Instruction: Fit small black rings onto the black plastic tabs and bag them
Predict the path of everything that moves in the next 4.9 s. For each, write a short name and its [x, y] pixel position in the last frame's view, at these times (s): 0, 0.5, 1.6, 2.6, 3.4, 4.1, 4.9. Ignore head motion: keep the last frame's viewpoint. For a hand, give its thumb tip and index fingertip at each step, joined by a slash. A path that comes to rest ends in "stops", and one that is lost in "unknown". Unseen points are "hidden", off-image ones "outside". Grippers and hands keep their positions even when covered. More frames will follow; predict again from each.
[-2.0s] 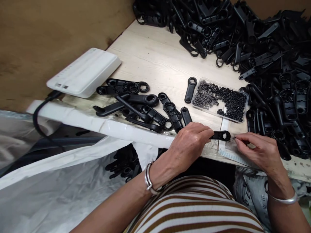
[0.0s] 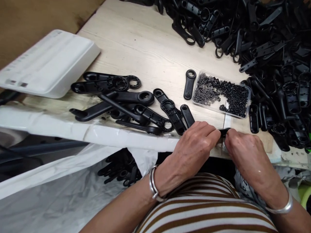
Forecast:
black plastic tab with ring end: [222, 133] [222, 133] [227, 129] [226, 125] [222, 133] stops
left hand: [213, 135]/[216, 141] [214, 134]/[217, 139] [220, 138]/[230, 139] [221, 128]/[222, 135] [210, 127]/[215, 134] [202, 115]/[200, 125] [216, 131]/[219, 134]
right hand: [236, 140]/[229, 145] [227, 133]/[225, 141] [232, 133]/[238, 124] [243, 130]/[237, 119] [233, 109]/[227, 110] [225, 105]/[225, 111] [243, 131]/[241, 128]

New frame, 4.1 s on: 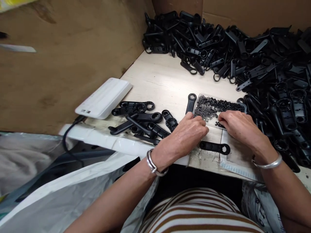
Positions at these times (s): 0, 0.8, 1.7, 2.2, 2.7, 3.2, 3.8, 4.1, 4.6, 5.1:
left hand: [200, 131]/[198, 140] [207, 145]/[210, 149] [217, 170]/[217, 169] [225, 174]/[223, 171] [224, 175]/[223, 173] [222, 177]/[222, 178] [211, 167]/[217, 170] [214, 156]/[213, 158] [211, 155]/[211, 163] [211, 154]/[210, 162]
right hand: [223, 120]/[224, 126] [237, 146]/[236, 143] [232, 167]/[232, 163] [227, 171]/[227, 169] [227, 171]/[225, 173] [226, 175]/[221, 175] [234, 166]/[231, 166] [232, 157]/[228, 154] [227, 156]/[225, 158] [234, 153]/[232, 155]

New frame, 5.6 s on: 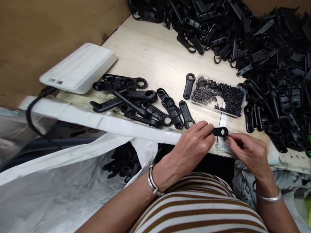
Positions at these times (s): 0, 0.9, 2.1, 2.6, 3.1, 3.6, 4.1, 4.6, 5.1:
black plastic tab with ring end: [217, 131] [216, 131] [218, 128] [225, 128] [226, 125] [230, 129] hidden hidden hidden
black plastic tab with ring end: [189, 86] [189, 86] [189, 86] [189, 86] [189, 86] [189, 86] [189, 86] [186, 81] [224, 128]
left hand: [212, 138]/[209, 144] [212, 139]/[209, 145] [209, 132]/[214, 138] [218, 135]/[223, 139] [219, 135]/[224, 137] [223, 140]/[228, 137] [190, 91]/[188, 95] [177, 82]/[182, 87] [211, 115]/[214, 118]
right hand: [232, 137]/[230, 139] [223, 137]/[222, 143] [231, 132]/[233, 129] [225, 130]/[229, 120] [226, 127]/[227, 118] [238, 124]/[235, 106] [261, 114]/[257, 102] [259, 120]/[257, 111] [236, 130]/[227, 123]

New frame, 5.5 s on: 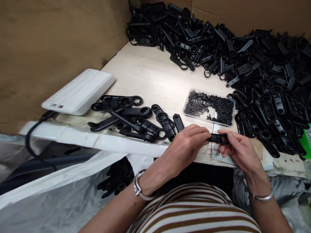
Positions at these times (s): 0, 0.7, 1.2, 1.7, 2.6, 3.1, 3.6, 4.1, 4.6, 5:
black plastic tab with ring end: [216, 138] [216, 141] [216, 142] [208, 136] [206, 136] [206, 136] [206, 136] [206, 136] [206, 136] hidden
left hand: [209, 140]/[213, 139] [204, 140]/[208, 150] [205, 141]/[207, 152] [198, 138]/[199, 145] [191, 109]/[192, 116] [187, 104]/[190, 112] [203, 107]/[202, 114] [201, 110]/[202, 115] [216, 119]/[217, 119] [234, 136]/[227, 133]
right hand: [228, 133]/[219, 133] [221, 147]/[215, 136] [221, 149]/[214, 138] [229, 137]/[224, 128] [214, 113]/[215, 118] [210, 113]/[211, 119] [224, 115]/[220, 117] [227, 121]/[225, 120] [230, 125]/[228, 123] [231, 134]/[231, 132]

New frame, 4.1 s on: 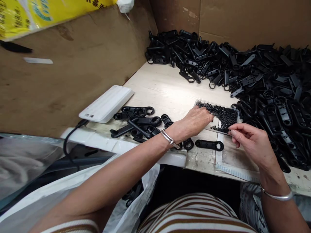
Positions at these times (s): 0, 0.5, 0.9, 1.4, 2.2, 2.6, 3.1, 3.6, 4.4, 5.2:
black plastic tab with ring end: [209, 145] [209, 145] hidden hidden hidden [214, 145] [216, 148] stops
left hand: [205, 119]/[206, 124] [219, 129]/[219, 129] [234, 147]/[228, 143] [234, 149]/[225, 145] [223, 147]/[227, 146] [207, 148]/[209, 148] [209, 151]/[209, 154] stops
right hand: [230, 131]/[228, 130] [232, 135]/[231, 133] [233, 144]/[233, 142] [229, 146]/[229, 146] [229, 144]/[227, 145] [230, 149]/[228, 151] [224, 152]/[221, 155] [221, 152]/[220, 159] [221, 149]/[222, 158] [220, 150]/[219, 156]

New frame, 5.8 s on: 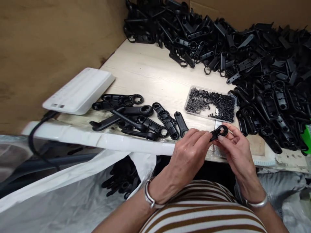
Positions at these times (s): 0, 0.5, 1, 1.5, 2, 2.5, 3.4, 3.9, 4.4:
black plastic tab with ring end: [182, 124] [182, 124] [182, 124] [182, 124] [182, 124] [180, 119] [189, 123] [203, 135] [203, 132]
left hand: [213, 139]/[213, 141] [211, 138]/[212, 139] [215, 142]/[219, 137] [172, 129]/[179, 126] [190, 137]/[185, 139] [190, 133]/[190, 138] [179, 138]/[179, 139] [193, 137]/[195, 142] [190, 131]/[192, 136]
right hand: [219, 135]/[223, 125] [219, 134]/[217, 128] [224, 129]/[221, 116] [306, 88]/[305, 80] [256, 112]/[250, 101] [199, 130]/[197, 127] [196, 129]/[198, 129] [215, 139]/[213, 136] [211, 108]/[210, 110]

